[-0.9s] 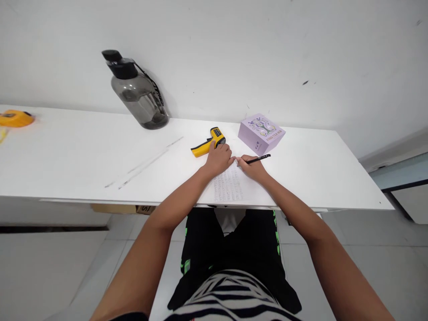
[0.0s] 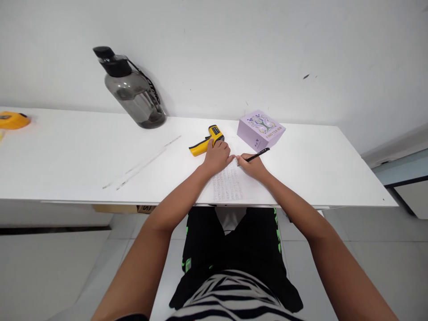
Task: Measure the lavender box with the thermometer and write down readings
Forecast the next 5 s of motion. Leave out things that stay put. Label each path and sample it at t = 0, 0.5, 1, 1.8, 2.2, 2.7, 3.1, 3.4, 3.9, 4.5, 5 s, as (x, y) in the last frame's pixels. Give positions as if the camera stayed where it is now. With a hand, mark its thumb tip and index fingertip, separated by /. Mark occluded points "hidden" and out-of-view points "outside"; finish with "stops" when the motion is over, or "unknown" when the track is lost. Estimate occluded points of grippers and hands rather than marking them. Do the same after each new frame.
yellow infrared thermometer: (209, 139) (209, 139) (209, 139) (209, 139) (209, 139) (209, 139) (211, 138) (211, 139) (213, 136) (221, 127) (223, 136)
lavender box: (261, 131) (261, 131) (261, 131) (261, 131) (261, 131) (261, 131) (261, 131) (261, 131) (259, 132) (274, 121) (267, 121)
black pen: (254, 156) (254, 156) (255, 154) (254, 155) (261, 151) (243, 167) (238, 163) (235, 161) stops
left hand: (232, 155)/(230, 155) (234, 155)/(229, 155) (234, 155)/(229, 156) (234, 156)/(229, 158) (232, 154)/(228, 156) (230, 149)/(229, 150) (214, 148)/(206, 139) (214, 148)/(206, 139) (217, 146)/(208, 137) (224, 133)/(220, 134) (226, 138)/(231, 139)
right hand: (236, 157)/(240, 166) (238, 155)/(241, 165) (239, 155)/(241, 165) (237, 157)/(242, 166) (242, 149)/(239, 157) (247, 156)/(240, 150) (249, 156)/(244, 148) (258, 145)/(258, 138) (255, 143)/(277, 126) (284, 130)/(280, 131) (280, 131)/(266, 133)

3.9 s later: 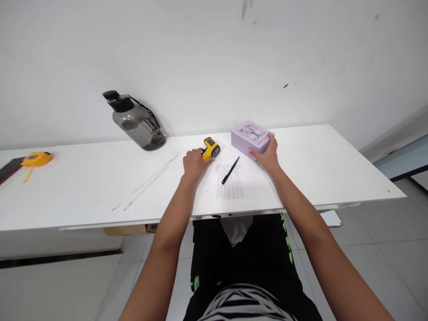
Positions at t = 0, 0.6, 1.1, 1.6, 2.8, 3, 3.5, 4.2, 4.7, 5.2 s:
yellow infrared thermometer: (209, 150) (213, 142) (214, 150) (216, 152) (216, 154) (217, 154) (217, 154) (213, 151) (208, 146) (208, 149)
lavender box: (251, 140) (262, 129) (255, 130) (243, 136) (245, 136) (245, 135) (245, 136) (245, 137) (260, 130) (263, 130)
left hand: (213, 158)/(205, 151) (217, 146)/(214, 147) (218, 151)/(224, 151) (223, 154)/(227, 153) (222, 152)/(227, 156) (222, 152)/(227, 156) (223, 151)/(228, 155) (219, 147)/(220, 149) (216, 150)/(202, 145) (217, 150)/(201, 144)
right hand: (249, 151)/(267, 132) (272, 136)/(271, 137) (267, 137)/(257, 140) (253, 145)/(246, 144) (255, 146)/(247, 145) (255, 146)/(247, 145) (255, 146)/(247, 144) (254, 146)/(252, 141) (260, 146)/(283, 129) (261, 145)/(287, 129)

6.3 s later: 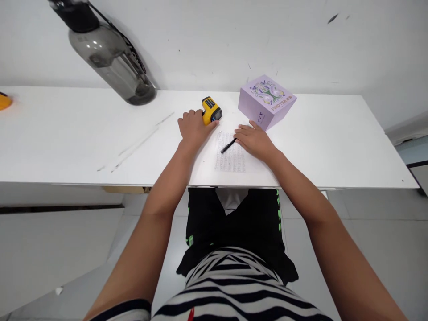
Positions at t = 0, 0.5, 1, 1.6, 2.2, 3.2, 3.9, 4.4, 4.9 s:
black pen: (230, 144) (253, 139) (265, 134) (265, 130) (266, 130) (264, 129) (262, 129) (283, 126) (277, 139)
right hand: (235, 139)/(232, 139) (248, 129)/(260, 138) (241, 129)/(247, 137) (241, 132)/(248, 141) (243, 131)/(249, 140) (244, 131)/(252, 140) (244, 133)/(253, 140) (250, 121)/(244, 134) (243, 130)/(244, 138)

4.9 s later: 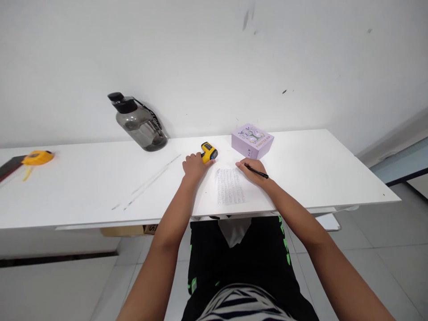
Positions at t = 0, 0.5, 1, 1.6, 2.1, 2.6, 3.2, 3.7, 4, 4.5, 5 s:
yellow infrared thermometer: (207, 153) (208, 153) (208, 153) (207, 153) (206, 153) (206, 150) (214, 151) (218, 153) stops
lavender box: (252, 142) (252, 142) (252, 142) (252, 142) (253, 144) (269, 130) (248, 138) stops
black pen: (255, 170) (255, 168) (247, 175) (217, 183) stops
left hand: (214, 160)/(201, 157) (214, 160)/(204, 154) (215, 160)/(204, 155) (214, 160)/(203, 155) (213, 158)/(203, 154) (198, 142)/(211, 152) (216, 156)/(221, 152) (222, 157)/(227, 156) (220, 155)/(226, 154) stops
right hand: (237, 163)/(239, 168) (239, 160)/(237, 167) (244, 164)/(238, 158) (252, 150)/(273, 133) (260, 144)/(272, 137) (284, 137)/(268, 140) (258, 148)/(252, 145) (253, 150)/(248, 146) stops

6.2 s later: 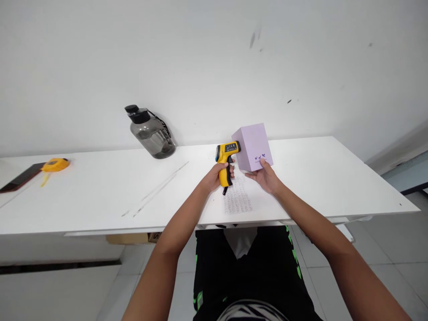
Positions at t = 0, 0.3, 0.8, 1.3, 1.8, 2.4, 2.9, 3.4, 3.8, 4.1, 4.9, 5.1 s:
yellow infrared thermometer: (225, 160) (225, 160) (225, 160) (225, 160) (225, 160) (216, 152) (213, 157) (212, 160) (211, 160) (208, 164) stops
lavender box: (253, 147) (252, 147) (253, 147) (253, 146) (253, 146) (253, 147) (277, 140) (270, 146) (265, 151) stops
black pen: (225, 190) (225, 190) (225, 190) (225, 190) (225, 190) (225, 190) (225, 190) (225, 190) (225, 190) (225, 190) (240, 166) (246, 171)
left hand: (229, 163)/(233, 161) (229, 163)/(233, 162) (230, 162)/(233, 162) (230, 163)/(233, 162) (230, 163)/(234, 161) (225, 157)/(219, 155) (218, 160)/(208, 156) (219, 165)/(209, 160) (218, 165)/(207, 158) (233, 168)/(231, 166) (236, 170)/(236, 170) (239, 171)/(241, 172)
right hand: (260, 157)/(252, 155) (260, 157)/(253, 155) (260, 157)/(253, 156) (261, 157)/(253, 155) (260, 157)/(253, 155) (260, 157)/(267, 148) (276, 150)/(298, 146) unknown

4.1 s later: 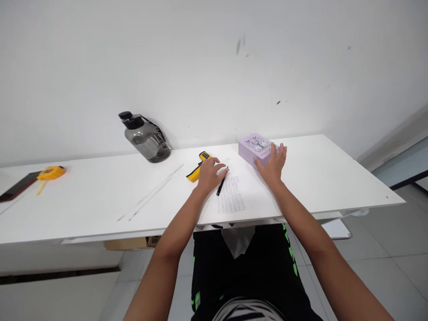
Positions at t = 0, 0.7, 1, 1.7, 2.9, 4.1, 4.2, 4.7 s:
black pen: (221, 184) (232, 167) (238, 172) (243, 171) (251, 174) stops
left hand: (226, 170)/(225, 168) (229, 171)/(229, 172) (231, 172)/(234, 173) (227, 176)/(230, 174) stops
right hand: (255, 160)/(271, 143) (237, 179)/(230, 168) (239, 175)/(235, 162) (235, 175)/(234, 178) (235, 178)/(239, 181) stops

